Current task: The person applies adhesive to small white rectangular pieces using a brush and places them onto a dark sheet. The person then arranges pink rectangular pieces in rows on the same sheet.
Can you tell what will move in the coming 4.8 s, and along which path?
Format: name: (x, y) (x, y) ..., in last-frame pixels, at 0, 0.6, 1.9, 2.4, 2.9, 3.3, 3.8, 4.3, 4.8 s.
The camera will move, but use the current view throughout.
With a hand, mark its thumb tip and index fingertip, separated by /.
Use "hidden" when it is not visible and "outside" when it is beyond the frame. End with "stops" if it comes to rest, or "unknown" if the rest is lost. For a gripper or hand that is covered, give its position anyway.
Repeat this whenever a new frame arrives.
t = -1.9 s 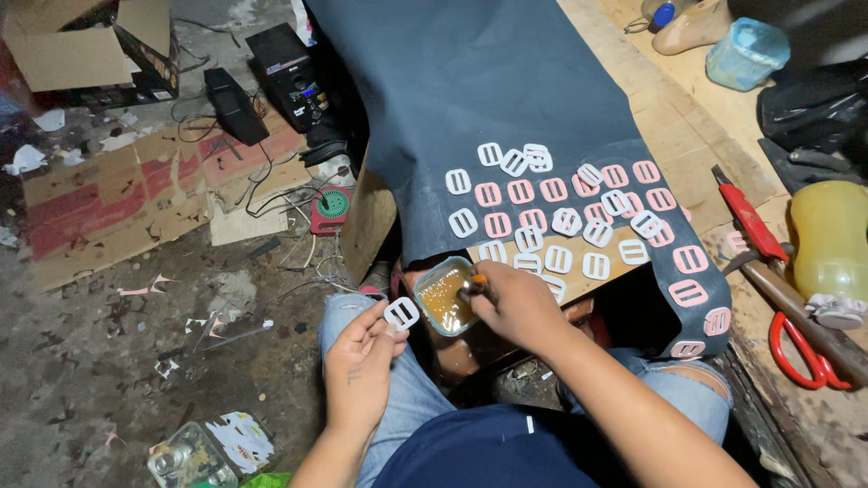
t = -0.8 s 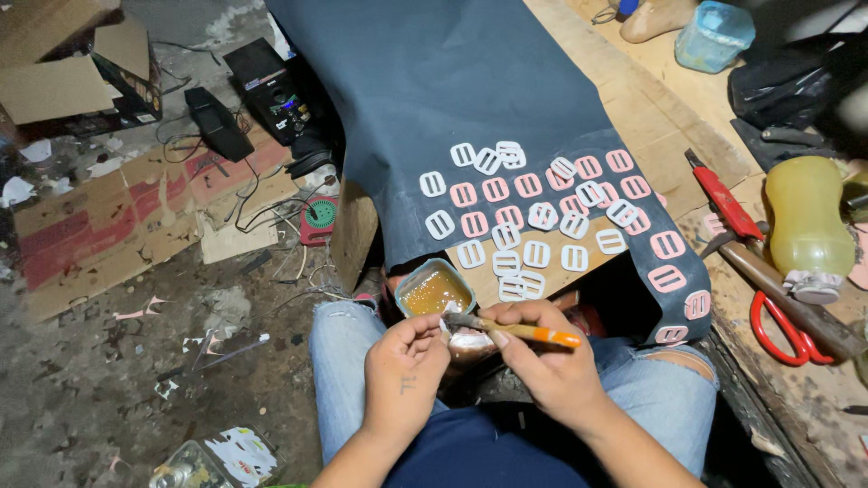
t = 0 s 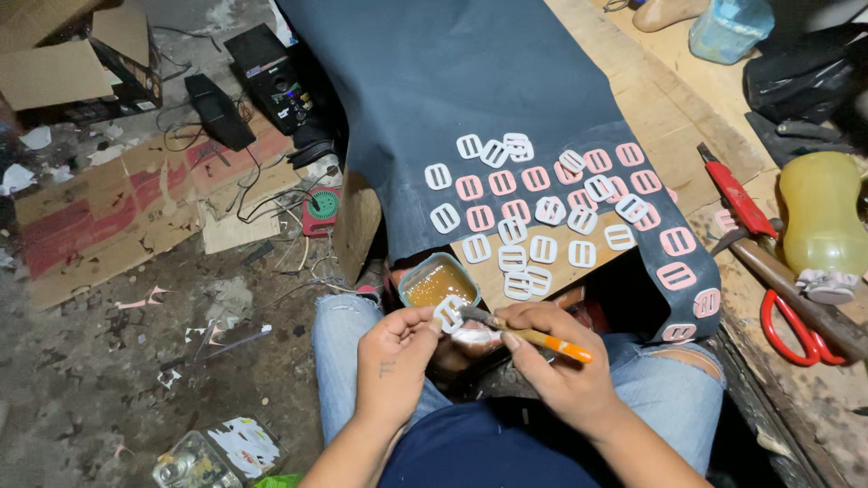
orange-handled glue brush: (529, 336) (553, 337) (586, 332) (586, 313) (544, 354) (580, 323) (581, 329) (567, 347) (555, 353)
white slotted buckle piece: (450, 313) (454, 254) hidden (475, 192) stops
white slotted buckle piece: (494, 153) (494, 153) (494, 203) (496, 291) (488, 295) (490, 302) (490, 294) (522, 200) (519, 198)
left hand: (432, 323)/(435, 310) (437, 263)/(436, 249) (470, 207)/(477, 198) (476, 298)/(482, 289) (469, 300)/(475, 294) (469, 305)/(473, 300) (470, 296)/(470, 291) (499, 195)/(506, 191) (493, 153)/(513, 133)
right hand: (514, 346)/(513, 328) (541, 341)/(544, 328) (576, 333)/(576, 318) (568, 314)/(569, 295) (530, 360)/(525, 344) (560, 323)/(563, 307) (566, 329)/(566, 316) (553, 347)/(553, 334) (543, 355)/(543, 342)

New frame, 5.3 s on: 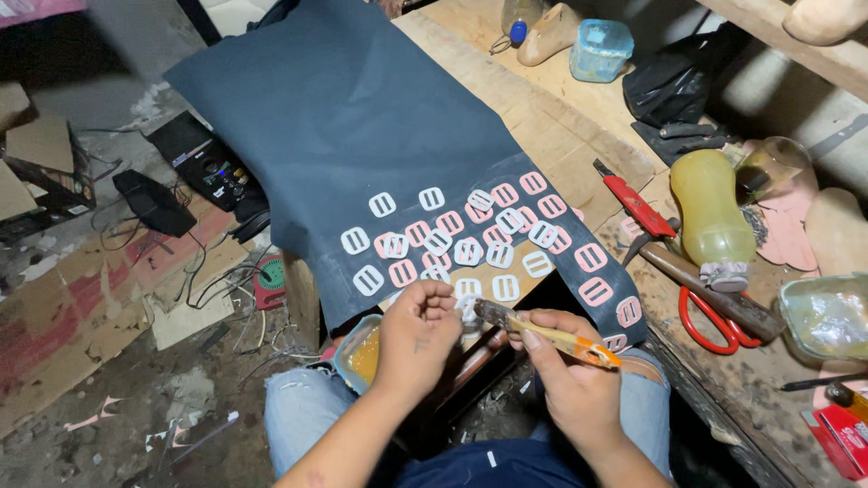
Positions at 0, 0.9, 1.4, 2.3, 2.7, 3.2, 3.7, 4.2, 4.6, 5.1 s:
orange-handled glue brush: (547, 333) (523, 372) (549, 337) (526, 379) (532, 378) (525, 381) (522, 383) (523, 376) (463, 335) (404, 327)
white slotted buckle piece: (467, 310) (443, 329) (448, 334) (431, 263) (416, 218) (413, 211) (410, 205) (407, 199) stops
white slotted buckle piece: (431, 198) (431, 198) (431, 198) (431, 198) (431, 198) (431, 198) (431, 196) (396, 147) (344, 311) (355, 377)
left hand: (458, 315)/(454, 296) (435, 330)/(429, 312) (436, 340)/(438, 319) (420, 271)/(422, 259) (404, 215)/(417, 203) (410, 204)/(414, 194) (428, 197)/(432, 179) (389, 153)/(384, 150) (337, 324)/(343, 311) (351, 393)/(350, 378)
right hand: (534, 342)/(535, 321) (509, 378)/(504, 363) (536, 339)/(534, 326) (510, 383)/(510, 365) (517, 383)/(518, 366) (512, 386)/(511, 371) (507, 388)/(508, 375) (508, 382)/(508, 362) (457, 350)/(457, 332) (413, 341)/(402, 321)

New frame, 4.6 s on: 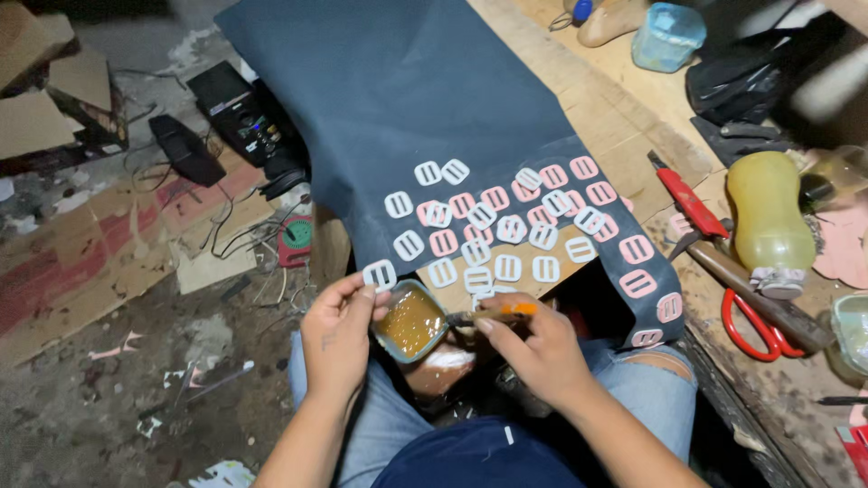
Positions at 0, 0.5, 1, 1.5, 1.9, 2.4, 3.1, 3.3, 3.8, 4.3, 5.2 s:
orange-handled glue brush: (494, 313) (433, 299) (474, 302) (495, 322) (472, 362) (477, 365) (523, 356) (528, 358) (520, 363) (526, 355) (510, 348)
white slotted buckle piece: (380, 275) (377, 344) (371, 330) (408, 333) (410, 327) (408, 325) (460, 226) (495, 192) (492, 185) stops
white slotted buckle piece: (427, 174) (427, 174) (427, 174) (427, 174) (427, 174) (427, 174) (427, 174) (427, 174) (423, 174) (419, 174) (449, 299)
left hand: (368, 289)/(374, 276) (373, 357)/(373, 343) (373, 341)/(373, 331) (408, 349)/(407, 333) (409, 346)/(411, 331) (402, 336)/(405, 323) (449, 232)/(450, 226) (477, 193)/(483, 186) (427, 172)/(434, 160) (408, 178)/(408, 179) (441, 307)/(452, 294)
right hand: (487, 327)/(488, 310) (440, 314)/(431, 294) (466, 313)/(471, 294) (483, 331)/(484, 314) (467, 376)/(463, 363) (473, 380)/(473, 358) (517, 363)/(519, 348) (520, 363)/(527, 350) (515, 370)/(517, 355) (520, 358)/(522, 338) (502, 359)/(497, 339)

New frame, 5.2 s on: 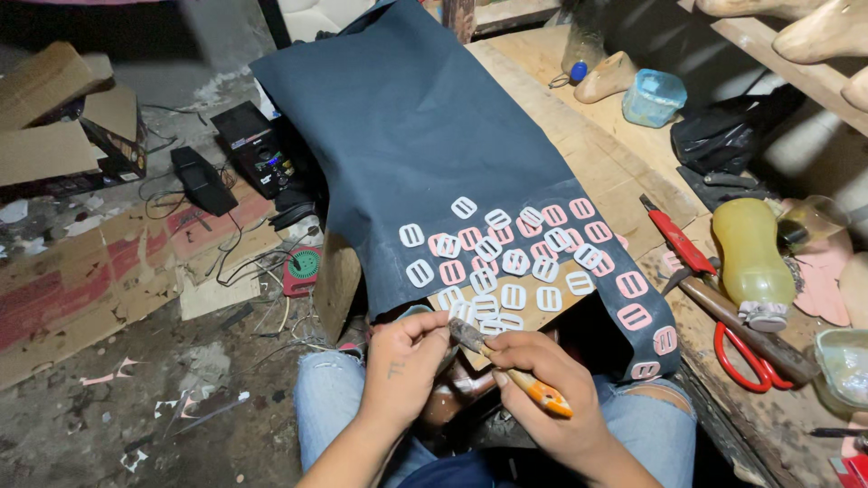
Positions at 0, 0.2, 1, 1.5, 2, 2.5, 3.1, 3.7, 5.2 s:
orange-handled glue brush: (513, 371) (516, 376) (563, 355) (608, 408) (581, 421) (569, 424) (568, 421) (578, 416) (571, 420)
white slotted buckle piece: (457, 319) (458, 326) (475, 330) (520, 246) hidden hidden hidden hidden hidden
left hand: (446, 331)/(456, 320) (444, 334)/(450, 330) (452, 335)/(455, 330) (495, 248)/(499, 240) (486, 239)/(486, 239) (505, 231)/(494, 225) (507, 218)/(499, 219) (517, 230)/(519, 223) (513, 204)/(515, 198)
right hand: (505, 382)/(500, 362) (511, 388)/(505, 373) (554, 362)/(556, 345) (617, 407)/(608, 394) (578, 419)/(573, 408) (571, 423)/(565, 413) (570, 421)/(565, 411) (567, 412)/(563, 403) (555, 414)/(555, 403)

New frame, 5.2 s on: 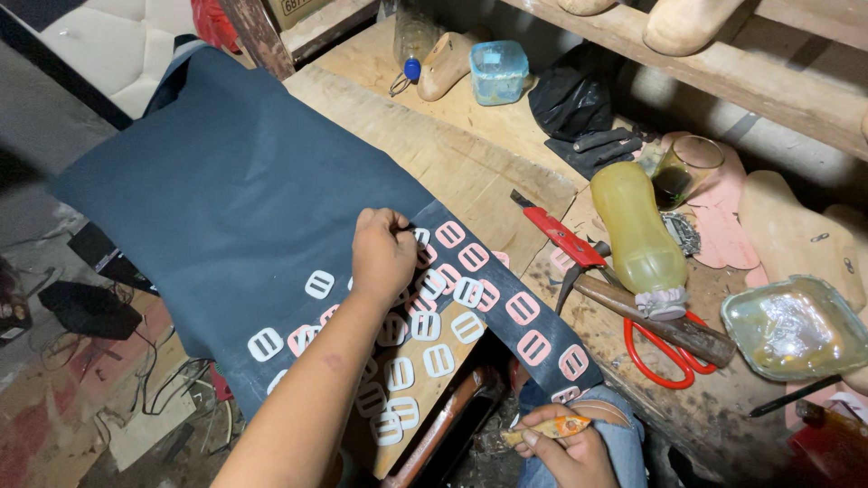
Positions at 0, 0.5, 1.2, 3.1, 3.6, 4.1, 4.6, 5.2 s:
orange-handled glue brush: (545, 430) (551, 414) (422, 447) outside hidden hidden hidden hidden
small square tub of amber glue: (339, 475) (339, 475) (322, 480) outside stops
pink slotted buckle piece: hidden (501, 265) (501, 265) (501, 265) (501, 265) (501, 265) (509, 250) (529, 197)
left hand: (402, 231)/(402, 224) (344, 326)/(338, 312) (371, 480)/(275, 448) unknown
right hand: (527, 430)/(525, 417) (544, 406)/(533, 408) (403, 480)/(399, 420) outside (761, 445)/(791, 400) (531, 287)/(546, 262) (510, 241)/(520, 231) (575, 239)/(587, 213)

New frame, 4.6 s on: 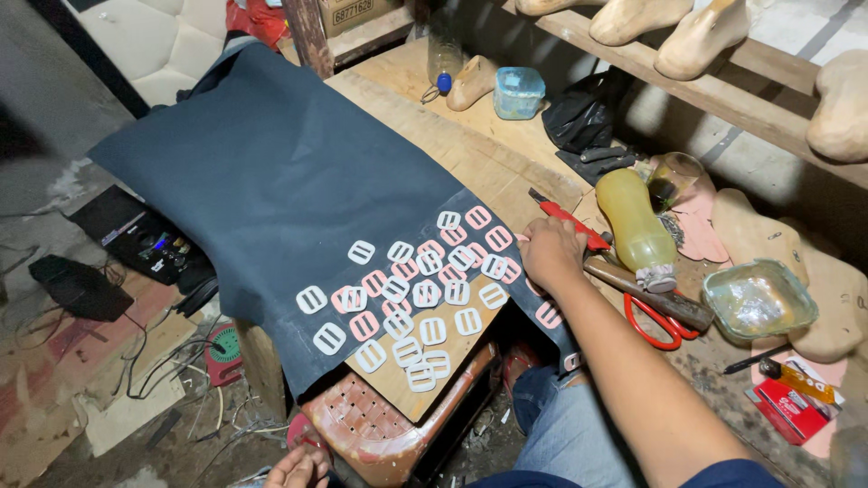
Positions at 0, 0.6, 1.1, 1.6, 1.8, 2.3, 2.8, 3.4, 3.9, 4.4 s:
pink slotted buckle piece: (522, 239) (537, 200) (530, 193) (531, 194) (525, 195) (549, 245) (695, 366) (703, 356) hidden hidden
red utility knife: (566, 218) (558, 215) (554, 188) (575, 196) stops
left hand: (310, 432)/(308, 426) (327, 429)/(318, 417) (326, 431)/(315, 421) (327, 427)/(311, 416) (319, 426)/(301, 416) (329, 429)/(307, 418) (324, 417)/(293, 405) (323, 418)/(277, 405) (308, 398)/(292, 369) (358, 368)/(339, 337)
right hand: (517, 238)/(525, 231) (573, 240)/(584, 220) (564, 241)/(578, 224) (533, 210)/(543, 205) (510, 202)/(522, 183) (557, 254)/(564, 246) (706, 370)/(725, 364) (544, 281)/(547, 259) (574, 237)/(569, 227) (572, 212)/(571, 208)

